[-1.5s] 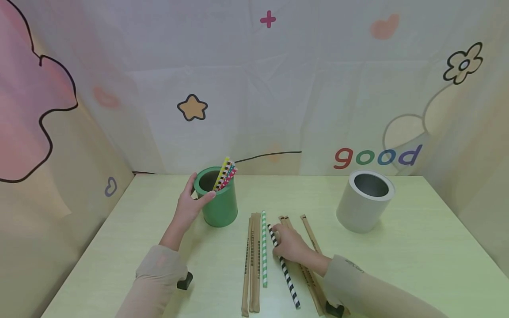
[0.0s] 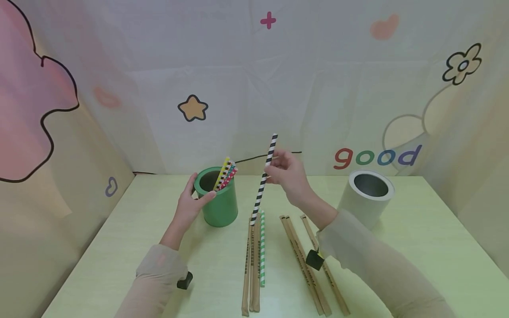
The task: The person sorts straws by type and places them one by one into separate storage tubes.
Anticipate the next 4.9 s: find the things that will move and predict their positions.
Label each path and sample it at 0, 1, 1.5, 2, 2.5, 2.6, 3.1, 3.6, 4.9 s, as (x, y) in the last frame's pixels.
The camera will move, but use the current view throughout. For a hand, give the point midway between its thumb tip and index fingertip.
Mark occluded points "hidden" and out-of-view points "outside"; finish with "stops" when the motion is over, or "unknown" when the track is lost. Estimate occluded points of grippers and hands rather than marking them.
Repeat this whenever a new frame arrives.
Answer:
black and white striped straw: (264, 179) (240, 164) (227, 177) stops
green and white striped straw: (262, 249) (262, 249) (262, 249) (262, 249) (262, 249) (262, 249) (262, 249) (262, 249) (274, 255)
right hand: (268, 162) (247, 158) (233, 174) (242, 176) (257, 191) (258, 195) (263, 209) (263, 217) (269, 224)

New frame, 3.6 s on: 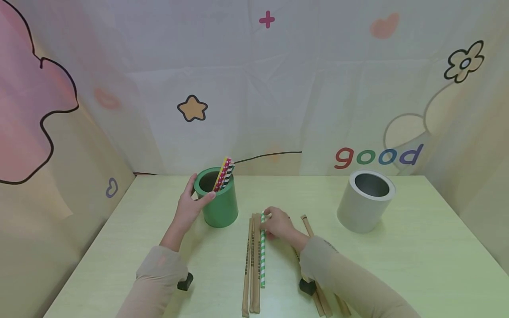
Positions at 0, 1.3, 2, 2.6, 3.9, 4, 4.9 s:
green and white striped straw: (262, 249) (274, 256) (270, 196) (254, 151) (227, 179) stops
right hand: (264, 217) (269, 225) (270, 172) (261, 138) (235, 176) (237, 178) (271, 189)

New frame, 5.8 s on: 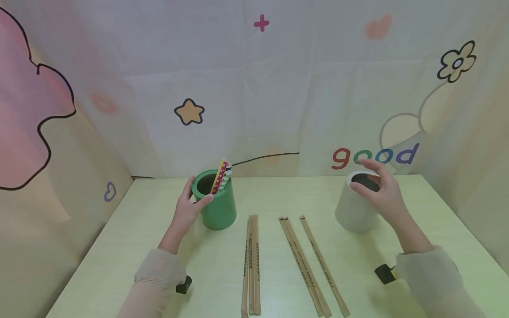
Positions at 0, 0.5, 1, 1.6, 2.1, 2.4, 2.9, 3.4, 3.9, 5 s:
brown paper-wrapped straw: (246, 269) (246, 269) (246, 269) (246, 269) (246, 269) (246, 269) (246, 269) (246, 269) (241, 267) (237, 251)
right hand: (352, 171) (375, 179) (374, 185) stops

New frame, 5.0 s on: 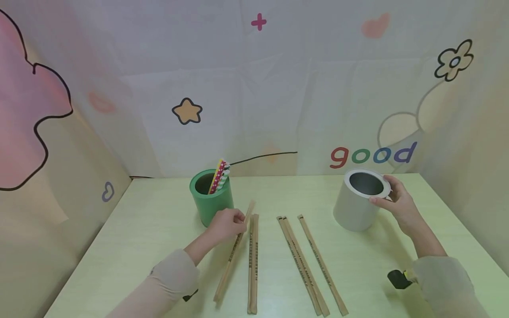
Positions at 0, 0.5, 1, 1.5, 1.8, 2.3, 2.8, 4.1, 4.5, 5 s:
brown paper-wrapped straw: (235, 251) (258, 208) (286, 166) (307, 154) (322, 159) (345, 170) (352, 178) (349, 174) stops
left hand: (248, 220) (267, 189) (283, 151) (298, 146) (312, 149) (341, 166) (344, 177) (269, 205) (255, 221) (255, 227)

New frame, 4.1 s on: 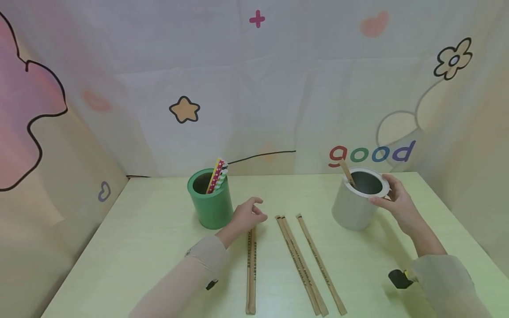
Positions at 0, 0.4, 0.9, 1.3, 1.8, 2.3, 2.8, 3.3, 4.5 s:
brown paper-wrapped straw: (249, 265) (249, 265) (249, 265) (251, 262) (251, 263) (252, 254) (261, 239) (290, 200) (327, 153)
left hand: (267, 204) (253, 220) (254, 227) (255, 227) (255, 228) (255, 218) (268, 200) (289, 169) (316, 144)

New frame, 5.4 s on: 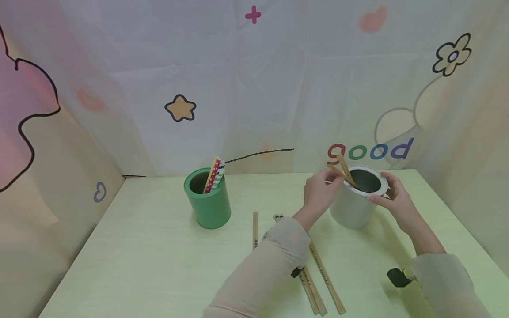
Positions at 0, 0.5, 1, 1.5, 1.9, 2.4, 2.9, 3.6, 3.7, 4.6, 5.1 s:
brown paper-wrapped straw: (255, 233) (255, 233) (255, 233) (255, 233) (255, 233) (255, 233) (254, 262) (251, 261) (250, 261) (275, 224) (303, 184)
left hand: (339, 175) (334, 179) (310, 177) (279, 200) (264, 211) (261, 223) (261, 227) (258, 227) (259, 228) (274, 193) (290, 163)

